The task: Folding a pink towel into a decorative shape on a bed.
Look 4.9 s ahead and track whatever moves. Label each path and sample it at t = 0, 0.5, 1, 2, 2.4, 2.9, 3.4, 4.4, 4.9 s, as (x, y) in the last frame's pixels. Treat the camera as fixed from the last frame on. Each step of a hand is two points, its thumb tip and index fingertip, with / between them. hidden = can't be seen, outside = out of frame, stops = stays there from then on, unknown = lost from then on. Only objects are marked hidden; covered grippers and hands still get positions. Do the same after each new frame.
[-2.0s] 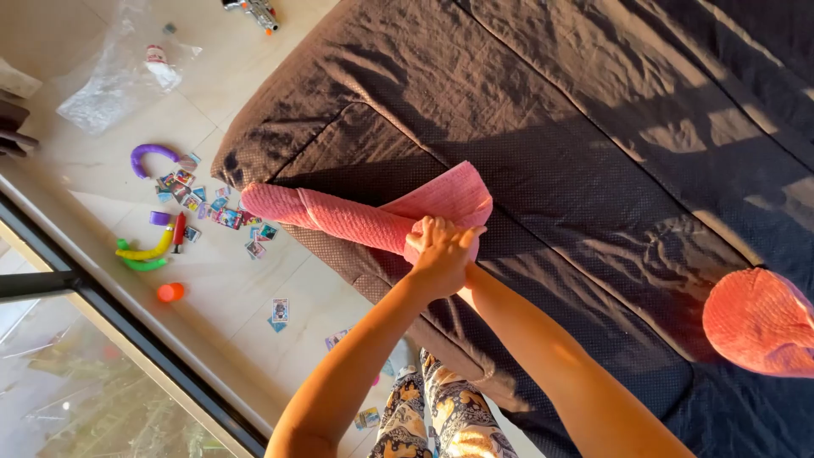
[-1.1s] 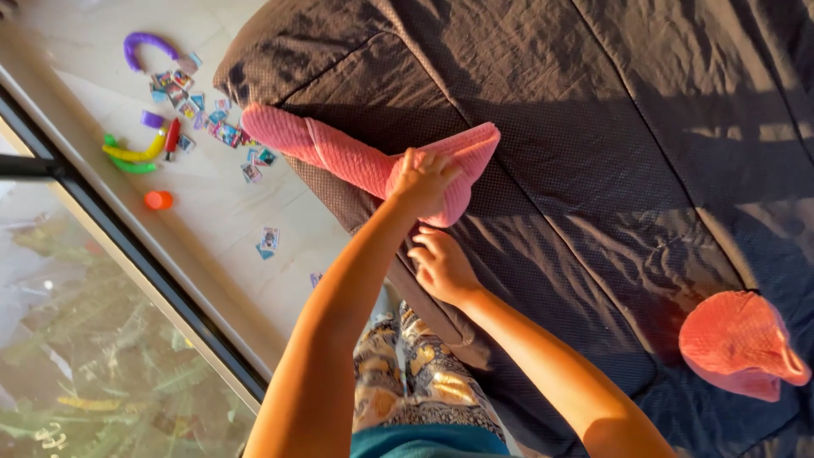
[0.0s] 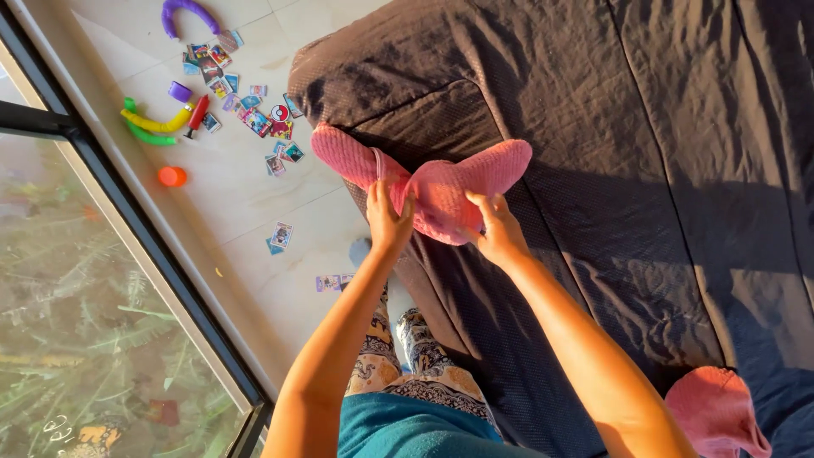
pink towel: (430, 188) (415, 189) (399, 198) (438, 243) (537, 275) (560, 267) (538, 256) (532, 267) (523, 268)
left hand: (416, 200)/(404, 176) (431, 222)/(420, 189) (384, 231)/(359, 190) (376, 229)/(394, 212) (508, 234)/(522, 229) (557, 279)/(562, 256) (525, 276)/(534, 258) (529, 292)/(553, 268) (531, 281)/(538, 261)
right hand: (458, 227)/(469, 192) (438, 229)/(438, 200) (447, 245)/(443, 240) (469, 262)/(473, 237) (551, 291)/(563, 276) (541, 274)/(568, 279) (568, 285)/(569, 281) (584, 277)/(598, 272) (554, 289)/(563, 279)

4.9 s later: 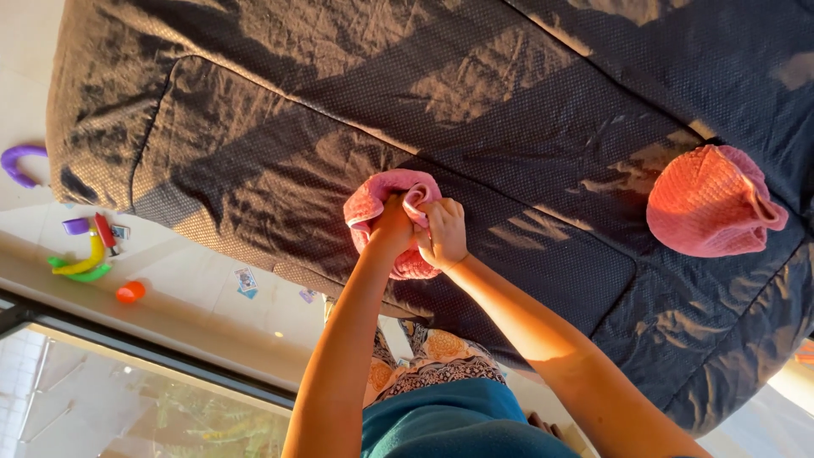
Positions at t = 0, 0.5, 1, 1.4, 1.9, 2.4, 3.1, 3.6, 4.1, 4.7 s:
left hand: (423, 219)/(418, 195) (423, 214)/(416, 194) (419, 218)/(408, 190) (409, 232)/(409, 218) (407, 233)/(403, 198) (415, 239)/(406, 200) (411, 239)/(408, 206) (402, 235)/(409, 207) (405, 246)/(406, 207) (401, 240)/(404, 204)
right hand: (419, 222)/(419, 208) (433, 207)/(427, 191) (428, 188)/(430, 186) (429, 178)/(433, 176) (420, 192)/(424, 177) (414, 206)/(411, 183) (423, 172)/(426, 170) (422, 211)/(421, 200) (426, 200)/(436, 196) (422, 227)/(433, 202)

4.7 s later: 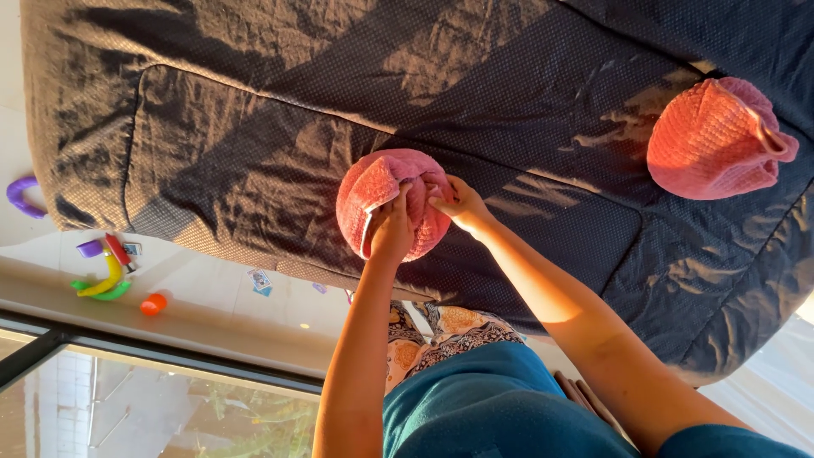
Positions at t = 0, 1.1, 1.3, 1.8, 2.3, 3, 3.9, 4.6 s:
pink towel: (393, 204) (395, 205) (396, 203) (420, 199) (445, 178) (453, 188) (459, 179) (451, 184)
left hand: (410, 219)/(408, 182) (408, 217)/(410, 187) (412, 224)/(410, 192) (348, 171)/(353, 169) (394, 196)/(394, 195) (406, 194)/(400, 190) (432, 212)/(407, 181) (442, 239)/(420, 186)
right hand: (429, 203)/(437, 176) (434, 200)/(438, 183) (435, 198)/(444, 182) (445, 231)/(469, 216) (460, 187)/(463, 160) (468, 172)/(479, 153) (470, 209)/(489, 194) (451, 225)/(450, 212)

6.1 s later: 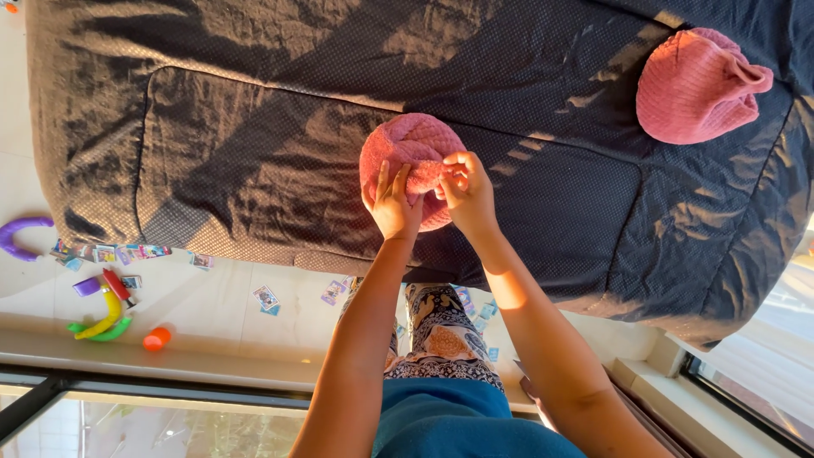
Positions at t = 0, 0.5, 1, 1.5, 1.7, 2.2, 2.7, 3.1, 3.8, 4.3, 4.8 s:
left hand: (425, 187)/(407, 165) (422, 189)/(409, 169) (423, 185)/(407, 165) (391, 162)/(360, 142) (400, 175)/(367, 161) (397, 197)/(384, 182) (406, 196)/(409, 188) (406, 199)/(409, 191) (406, 198)/(407, 189) (396, 181)/(399, 176) (412, 198)/(418, 192)
right hand: (441, 176)/(443, 167) (443, 216)/(441, 207) (418, 205)/(407, 204) (472, 199)/(488, 190) (483, 189)/(478, 185) (465, 193)/(474, 181) (458, 189)/(462, 180) (447, 182)/(463, 183) (439, 178)/(440, 178) (462, 203)/(457, 195) (441, 203)/(436, 193)

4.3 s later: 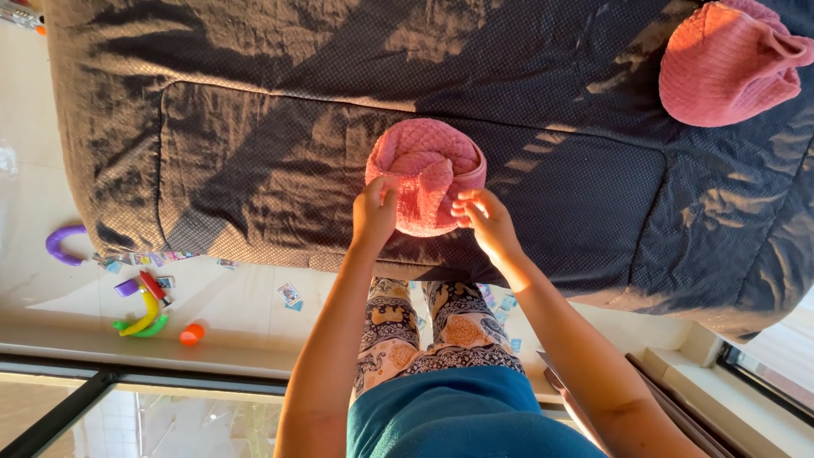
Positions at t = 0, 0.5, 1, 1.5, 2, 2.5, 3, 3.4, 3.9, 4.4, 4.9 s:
left hand: (396, 188)/(399, 182) (414, 203)/(421, 196) (424, 197)/(422, 166) (393, 184)/(402, 182) (413, 190)/(417, 170) (415, 186)/(423, 178) (430, 154)/(433, 160) (420, 151)/(427, 182) (428, 175)/(433, 186) (420, 189)/(415, 181) (414, 189)/(408, 172)
right hand: (465, 207)/(459, 198) (445, 207)/(441, 196) (445, 196)/(435, 181) (467, 193)/(462, 188) (453, 204)/(445, 186) (449, 198)/(440, 182) (463, 169)/(442, 204) (463, 165)/(441, 188) (450, 173)/(441, 193) (449, 182)/(451, 180) (463, 181)/(458, 170)

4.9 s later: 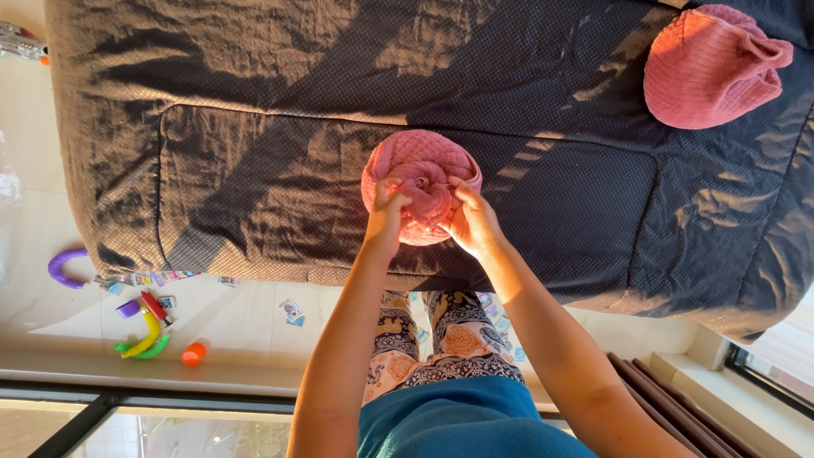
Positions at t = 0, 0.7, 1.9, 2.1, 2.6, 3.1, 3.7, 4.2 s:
pink towel: (422, 186) (419, 187) (438, 180) (438, 179) (433, 172) (436, 169) (408, 26) (413, 34)
left hand: (407, 201)/(400, 184) (419, 181)/(421, 195) (419, 197)/(423, 192) (416, 196)/(421, 192) (369, 178)/(367, 178) (411, 184)/(390, 171) (390, 63)/(369, 65) (363, 76)/(338, 52)
right hand: (453, 191)/(448, 181) (433, 183)/(428, 191) (460, 195)/(463, 181) (464, 196)/(466, 182) (487, 200)/(493, 195) (472, 194)/(475, 175) (456, 36)/(466, 8) (481, 53)/(488, 17)

